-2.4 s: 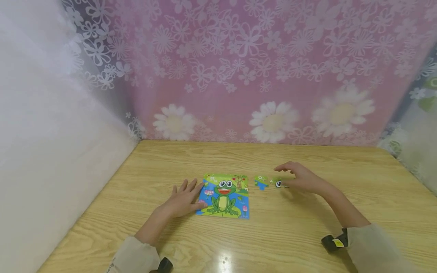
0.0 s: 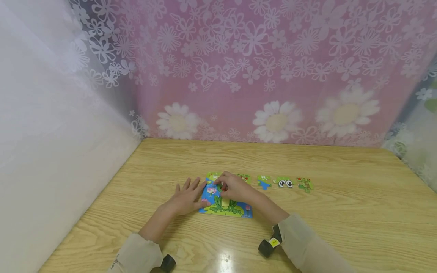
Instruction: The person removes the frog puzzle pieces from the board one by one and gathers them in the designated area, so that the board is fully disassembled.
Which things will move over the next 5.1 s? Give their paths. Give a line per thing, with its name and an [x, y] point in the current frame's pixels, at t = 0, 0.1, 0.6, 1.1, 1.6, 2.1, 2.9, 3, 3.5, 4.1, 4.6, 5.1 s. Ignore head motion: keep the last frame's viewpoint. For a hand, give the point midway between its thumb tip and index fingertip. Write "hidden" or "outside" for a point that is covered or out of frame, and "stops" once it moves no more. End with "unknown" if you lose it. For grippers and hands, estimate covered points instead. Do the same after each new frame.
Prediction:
blue puzzle piece with lotus flower: [212, 191] [212, 191] [214, 189] [229, 187] [252, 187] [265, 192] [266, 197] stops
right hand: [222, 189] [222, 189] [223, 188] [239, 184] [261, 185] [273, 190] [274, 196] [274, 196] [274, 196] [269, 193] [244, 189] [230, 191]

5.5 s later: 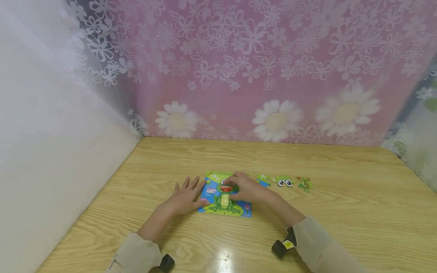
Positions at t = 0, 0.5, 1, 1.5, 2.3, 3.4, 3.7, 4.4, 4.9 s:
frog mouth puzzle piece: [226, 190] [227, 189] [232, 188] [253, 187] [284, 190] [289, 197] stops
right hand: [230, 191] [230, 190] [236, 189] [257, 187] [289, 189] [293, 198] [293, 198] [293, 197] [278, 191]

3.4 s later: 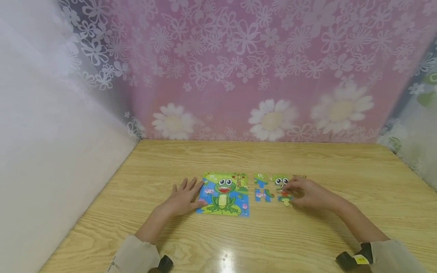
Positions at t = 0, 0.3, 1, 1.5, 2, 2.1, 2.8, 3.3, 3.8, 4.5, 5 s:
puzzle piece with green bank and blue water: [240, 193] [240, 193] [240, 193] [240, 193] [240, 193] [240, 193] [240, 192] [240, 191] [254, 188] [281, 187] [301, 190]
right hand: [289, 196] [289, 196] [289, 195] [274, 189] [246, 190] [242, 192] [241, 193] [242, 191] [258, 189] [286, 189] [305, 191]

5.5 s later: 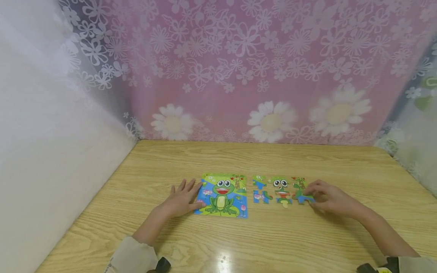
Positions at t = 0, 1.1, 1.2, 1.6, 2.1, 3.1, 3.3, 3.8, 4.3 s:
right hand: [310, 199] [310, 201] [310, 201] [304, 195] [267, 191] [215, 198] stops

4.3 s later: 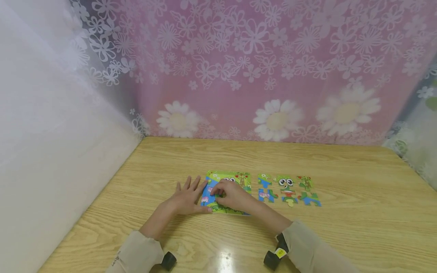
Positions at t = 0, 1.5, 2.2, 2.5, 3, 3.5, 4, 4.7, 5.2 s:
corner puzzle piece with lotus bud and lily pad: [209, 202] [241, 198] [266, 211] [268, 215] stops
right hand: [218, 198] [247, 194] [271, 207] [273, 211] [273, 211] [272, 210] [251, 202] [233, 204] [234, 201]

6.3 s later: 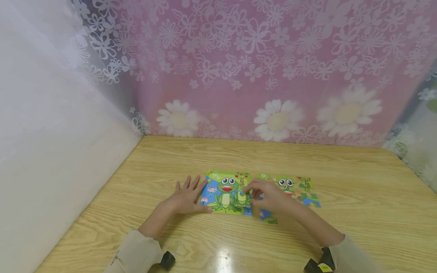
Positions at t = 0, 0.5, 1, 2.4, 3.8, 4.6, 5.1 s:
frog belly puzzle piece: [242, 199] [271, 205] [286, 213] [293, 218] [289, 222] stops
right hand: [251, 197] [280, 203] [296, 210] [300, 216] [246, 204] [246, 204] [248, 202]

